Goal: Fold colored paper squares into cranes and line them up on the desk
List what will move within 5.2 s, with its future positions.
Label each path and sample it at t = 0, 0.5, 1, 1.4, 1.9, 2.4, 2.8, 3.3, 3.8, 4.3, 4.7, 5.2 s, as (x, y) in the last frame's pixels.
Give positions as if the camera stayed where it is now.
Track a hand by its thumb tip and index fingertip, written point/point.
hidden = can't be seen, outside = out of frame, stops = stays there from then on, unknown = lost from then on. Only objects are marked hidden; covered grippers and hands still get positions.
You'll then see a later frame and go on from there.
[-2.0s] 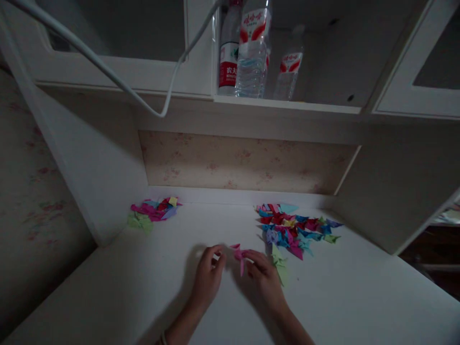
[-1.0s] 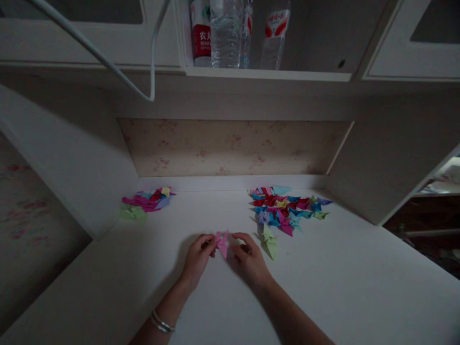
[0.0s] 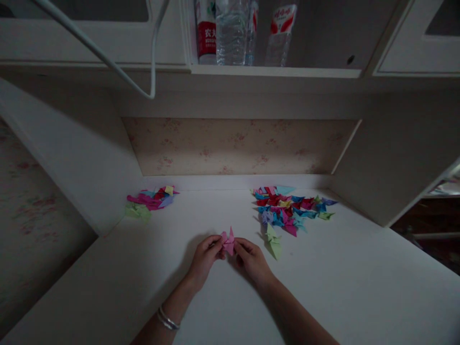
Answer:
pink paper crane: (229, 242) (229, 243) (228, 242) (228, 243) (229, 245) (245, 244) (310, 220) (311, 224) stops
left hand: (225, 240)/(227, 241) (225, 240)/(227, 241) (226, 240)/(228, 242) (226, 240)/(228, 241) (226, 240)/(229, 243) (223, 239)/(224, 243) (225, 241)/(225, 244) (224, 240)/(224, 245) (225, 241)/(225, 248) (226, 241)/(226, 249) (225, 241)/(227, 249) (228, 246)/(229, 253)
right hand: (234, 243)/(228, 244) (234, 243)/(229, 244) (234, 243)/(229, 244) (234, 243)/(229, 244) (234, 243)/(230, 247) (254, 243)/(250, 242) (315, 221)/(314, 222) (314, 223)/(313, 225) unknown

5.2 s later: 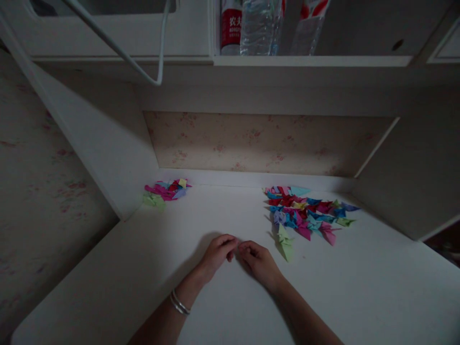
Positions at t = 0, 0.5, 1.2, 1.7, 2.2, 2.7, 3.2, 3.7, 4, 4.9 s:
lavender paper crane: (180, 194) (180, 194) (180, 194) (180, 194) (198, 201) (224, 211) (249, 236) (245, 238) (244, 242) (241, 240)
left hand: (239, 241)/(239, 248) (240, 241)/(241, 249) (209, 214)/(209, 214) unknown
right hand: (241, 250)/(238, 253) (241, 252)/(238, 255) (239, 252)/(237, 255) (240, 251)/(237, 255) (240, 250)/(236, 254) (247, 237)/(242, 239) (256, 236)/(254, 234) (251, 245)/(249, 246) (251, 248)/(246, 250) (248, 245)/(246, 239)

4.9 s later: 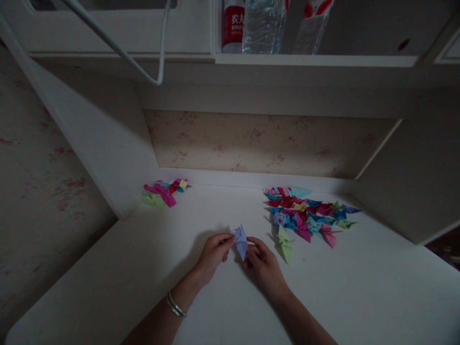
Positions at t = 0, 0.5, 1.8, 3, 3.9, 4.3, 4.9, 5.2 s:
lavender paper crane: (241, 241) (241, 241) (241, 241) (241, 242) (241, 241) (239, 241) (300, 238) (304, 242)
left hand: (237, 238)/(239, 242) (237, 238)/(238, 243) (237, 238)/(238, 243) (238, 238)/(239, 243) (238, 239)/(239, 244) (238, 241)/(238, 243) (298, 234)/(299, 239) (304, 237)/(301, 238)
right hand: (247, 247)/(245, 241) (247, 247)/(247, 241) (248, 248)/(246, 241) (247, 248)/(245, 242) (248, 248)/(245, 242) (247, 249)/(246, 241) (248, 259)/(244, 259) (247, 260)/(243, 260)

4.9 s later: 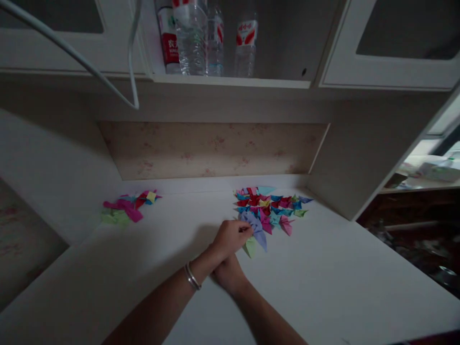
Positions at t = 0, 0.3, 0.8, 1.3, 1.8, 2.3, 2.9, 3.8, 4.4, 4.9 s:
yellow-green paper crane: (152, 196) (152, 196) (152, 196) (152, 196) (152, 196) (152, 196) (152, 196) (152, 196) (153, 193) (172, 199)
left hand: (252, 229)/(255, 234) (261, 231)/(261, 232) (256, 233)/(258, 236) (258, 236)/(259, 233) (209, 241)/(212, 241) (201, 249)/(205, 249) (199, 248)/(203, 249) unknown
right hand: (212, 262)/(208, 262) (212, 263)/(208, 263) (211, 261)/(206, 262) (211, 261)/(205, 262) (209, 260)/(204, 257) (205, 259)/(201, 258) (191, 224)/(190, 221) (149, 212)/(149, 201) (152, 206)/(150, 200) (169, 206)/(172, 203)

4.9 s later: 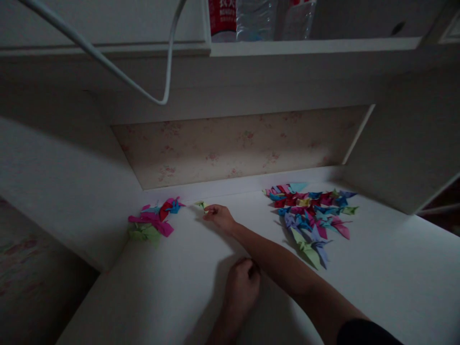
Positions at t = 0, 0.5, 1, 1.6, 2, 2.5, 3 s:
yellow-green paper crane: (203, 206) (255, 242) (256, 256) (254, 258) stops
left hand: (256, 267)/(263, 271) (240, 252)/(233, 238) (247, 257)/(244, 254) (245, 256)/(241, 251) stops
right hand: (203, 216)/(204, 211) (265, 255)/(261, 248) (272, 256)/(265, 255) (268, 257)/(259, 245) (268, 257)/(262, 257) stops

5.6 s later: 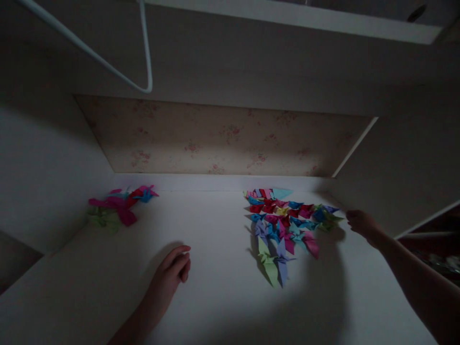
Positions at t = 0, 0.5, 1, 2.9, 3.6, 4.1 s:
magenta paper crane: (126, 215) (126, 215) (126, 215) hidden (176, 241) (204, 280)
left hand: (190, 255)/(191, 250) (189, 266)/(192, 263) (195, 271)/(198, 267) unknown

